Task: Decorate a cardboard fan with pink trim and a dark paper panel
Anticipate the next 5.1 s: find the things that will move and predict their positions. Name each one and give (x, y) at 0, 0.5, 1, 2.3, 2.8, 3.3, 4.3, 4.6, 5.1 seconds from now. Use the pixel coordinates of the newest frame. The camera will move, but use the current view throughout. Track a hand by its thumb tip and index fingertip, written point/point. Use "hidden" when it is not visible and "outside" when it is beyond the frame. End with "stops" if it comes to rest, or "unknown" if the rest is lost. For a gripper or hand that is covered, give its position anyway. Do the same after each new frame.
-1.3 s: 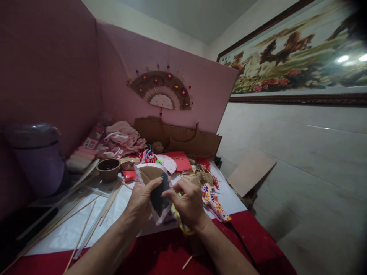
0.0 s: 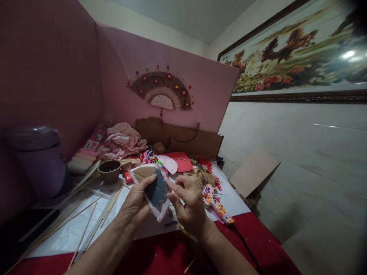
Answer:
cardboard fan with pink trim and dark panel: (153, 189) (154, 188) (155, 191) (156, 194) (151, 198) (144, 200) (159, 196) (159, 203) (161, 206)
left hand: (157, 178)/(158, 174) (157, 177)/(155, 175) (160, 178)/(160, 174) (166, 181)/(166, 176) (164, 182)/(164, 179) (162, 184)/(159, 182) (163, 174)/(165, 174) (161, 175)/(163, 175) (162, 175)/(161, 171)
right hand: (170, 193)/(165, 179) (157, 224)/(154, 198) (181, 198)/(173, 182) (185, 189)/(180, 175) (177, 198)/(171, 180) (168, 205)/(158, 187) (170, 187)/(172, 199) (182, 183)/(169, 203) (169, 194)/(167, 191)

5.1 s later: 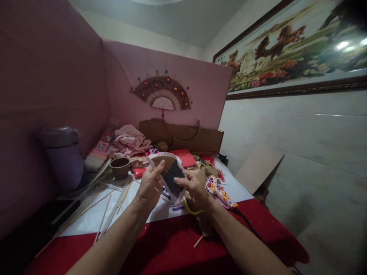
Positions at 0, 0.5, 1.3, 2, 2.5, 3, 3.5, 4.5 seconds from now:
cardboard fan with pink trim and dark panel: (169, 175) (174, 168) (181, 164) (143, 194) stops
left hand: (168, 161)/(167, 159) (167, 166)/(168, 159) (151, 159)/(154, 165) (161, 172)/(164, 173) (176, 172)/(178, 176) (182, 176)/(182, 179) (178, 174)/(178, 179) (175, 175)/(177, 180)
right hand: (175, 179)/(173, 177) (186, 166)/(185, 164) (193, 161)/(192, 162) (182, 168)/(178, 174) (185, 166)/(184, 180) (181, 168)/(181, 181) (178, 170)/(178, 181) (176, 172)/(177, 185)

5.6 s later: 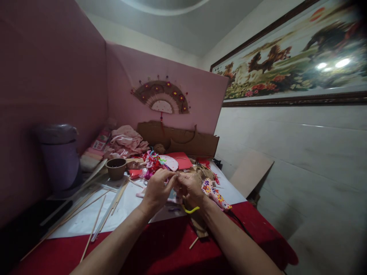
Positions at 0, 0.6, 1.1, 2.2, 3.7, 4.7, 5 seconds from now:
left hand: (176, 176)/(178, 177) (173, 179)/(174, 183) (174, 175)/(176, 175) (170, 178)/(170, 183) stops
right hand: (176, 174)/(174, 183) (176, 175)/(176, 184) (178, 172)/(177, 181) (175, 175)/(176, 184) (176, 175)/(176, 178) (179, 171)/(178, 175) (178, 173)/(176, 177)

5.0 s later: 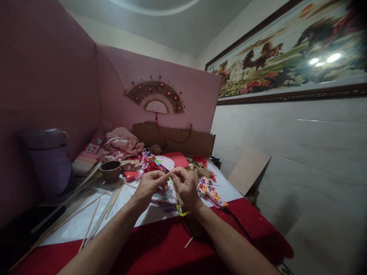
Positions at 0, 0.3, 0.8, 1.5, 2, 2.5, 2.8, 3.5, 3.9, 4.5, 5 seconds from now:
left hand: (171, 175)/(166, 182) (170, 175)/(166, 183) (173, 176)/(167, 184) (169, 178)/(169, 175) (165, 177)/(166, 175) (166, 175)/(165, 178) (167, 171)/(166, 180) (169, 175)/(166, 179) (173, 179)/(169, 182) (169, 175)/(169, 179) (164, 183)/(168, 185)

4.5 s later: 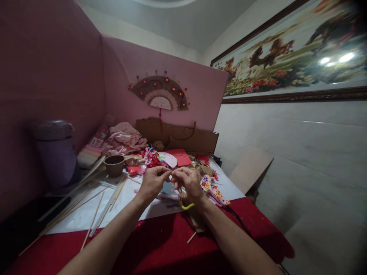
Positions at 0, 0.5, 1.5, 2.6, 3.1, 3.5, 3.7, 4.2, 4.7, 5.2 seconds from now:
cardboard fan with pink trim and dark panel: (165, 189) (165, 189) (165, 189) (165, 189) (156, 181) (166, 157) (168, 155) (160, 150) (156, 139) (169, 152)
left hand: (173, 171)/(173, 175) (168, 178)/(171, 181) (153, 160)/(156, 163) (145, 166)/(150, 167) (147, 164)/(151, 166) (140, 157)/(143, 158) (149, 156)/(151, 159) (164, 164)/(164, 159) (156, 159)/(157, 154) (163, 160)/(170, 159)
right hand: (176, 171)/(172, 175) (172, 174)/(169, 178) (185, 166)/(182, 174) (178, 172)/(175, 176) (168, 185)/(170, 177) (181, 164)/(180, 166) (182, 164)/(183, 164) (189, 160)/(182, 164) (172, 169)/(172, 171) (178, 172)/(179, 171)

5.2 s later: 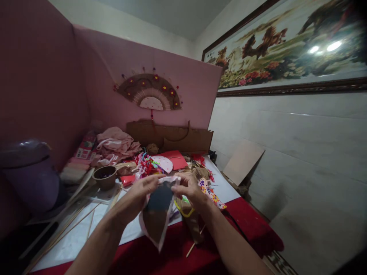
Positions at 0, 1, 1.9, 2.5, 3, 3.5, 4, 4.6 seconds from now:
cardboard fan with pink trim and dark panel: (158, 209) (160, 212) (187, 191) (187, 196) (167, 213) (166, 221) stops
flower-patterned glue gun: (209, 194) (209, 192) (205, 187) (224, 176) (209, 189) (196, 194) stops
left hand: (156, 178)/(164, 173) (164, 183)/(165, 177) (183, 176)/(185, 168) (189, 176)/(187, 167) (170, 184)/(169, 174) (171, 190)/(170, 178) (173, 191)/(172, 180) (172, 191)/(172, 181)
right hand: (173, 187)/(174, 185) (206, 187)/(210, 184) (206, 195)/(205, 188) (224, 181)/(223, 182) (206, 197)/(209, 215) (191, 197)/(191, 210) stops

